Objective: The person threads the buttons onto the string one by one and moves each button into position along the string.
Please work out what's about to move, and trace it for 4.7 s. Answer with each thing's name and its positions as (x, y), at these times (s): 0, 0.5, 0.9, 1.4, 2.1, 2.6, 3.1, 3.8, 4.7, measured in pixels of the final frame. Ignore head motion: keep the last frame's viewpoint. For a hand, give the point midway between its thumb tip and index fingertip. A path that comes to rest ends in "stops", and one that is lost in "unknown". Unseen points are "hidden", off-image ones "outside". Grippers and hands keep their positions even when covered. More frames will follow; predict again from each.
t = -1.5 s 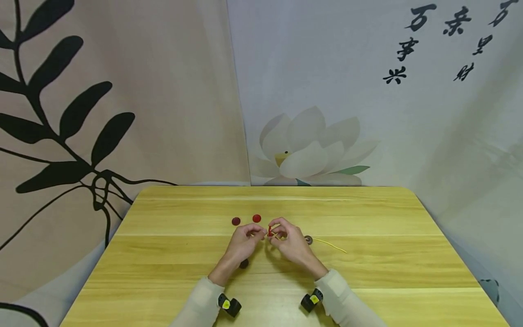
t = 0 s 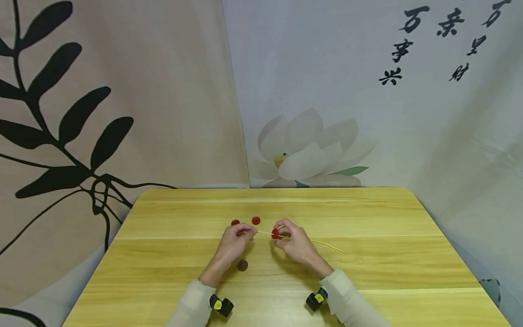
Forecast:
bright red button: (275, 233) (277, 234) (278, 235) (282, 236) (287, 239) (291, 241) stops
thin yellow string: (315, 242) (287, 235) (286, 239) (276, 236) (277, 237) (280, 239) stops
right hand: (269, 235) (270, 235) (273, 236) (276, 238) (282, 241) (286, 242) (288, 243) (289, 244) (285, 237)

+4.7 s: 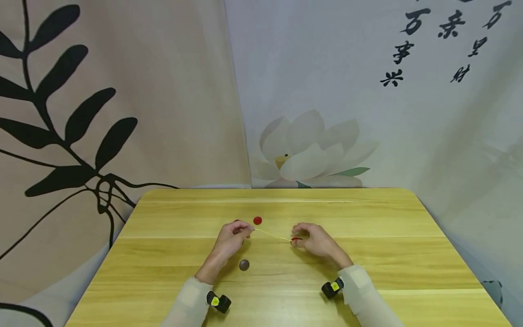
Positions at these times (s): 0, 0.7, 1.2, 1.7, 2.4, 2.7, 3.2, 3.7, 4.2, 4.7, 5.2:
left hand: (247, 229) (252, 226) (253, 226) (254, 226) (248, 220) (245, 216) (236, 215) (234, 220) stops
right hand: (287, 237) (268, 226) (262, 227) (261, 228) (265, 224) (269, 222) (274, 221) stops

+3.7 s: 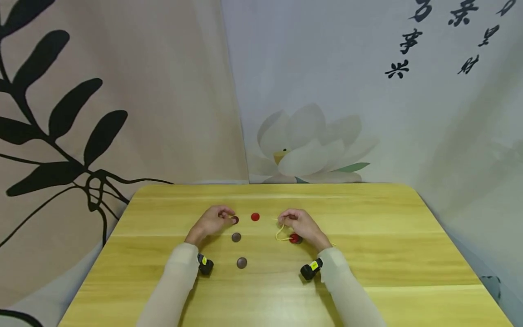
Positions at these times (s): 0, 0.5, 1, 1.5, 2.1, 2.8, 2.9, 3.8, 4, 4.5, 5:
dark maroon button: (235, 220) (236, 220) (236, 220) (236, 220) (234, 214) (233, 213) (233, 213) (235, 215) (236, 215) (241, 214) (247, 213)
left hand: (231, 217) (232, 218) (231, 219) (230, 219) (227, 213) (226, 211) (227, 211) (227, 213) (229, 213) (235, 213) (241, 212)

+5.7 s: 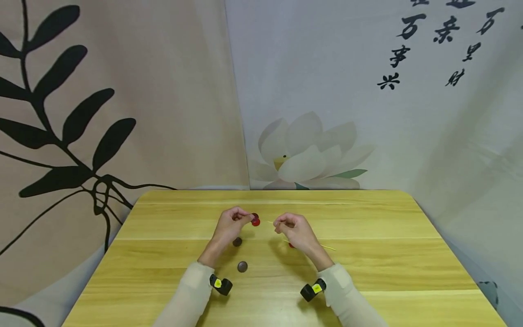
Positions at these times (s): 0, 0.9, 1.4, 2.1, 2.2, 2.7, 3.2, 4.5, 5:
dark maroon button: (254, 217) (259, 217) (263, 218) (264, 221) (264, 221) (265, 221) (267, 222) stops
thin yellow string: (285, 241) (322, 245) (322, 245) (320, 244) (320, 244) (318, 244) (319, 244) (315, 243) (314, 243)
left hand: (247, 217) (252, 217) (256, 217) (257, 219) (257, 219) (257, 220) (259, 221) stops

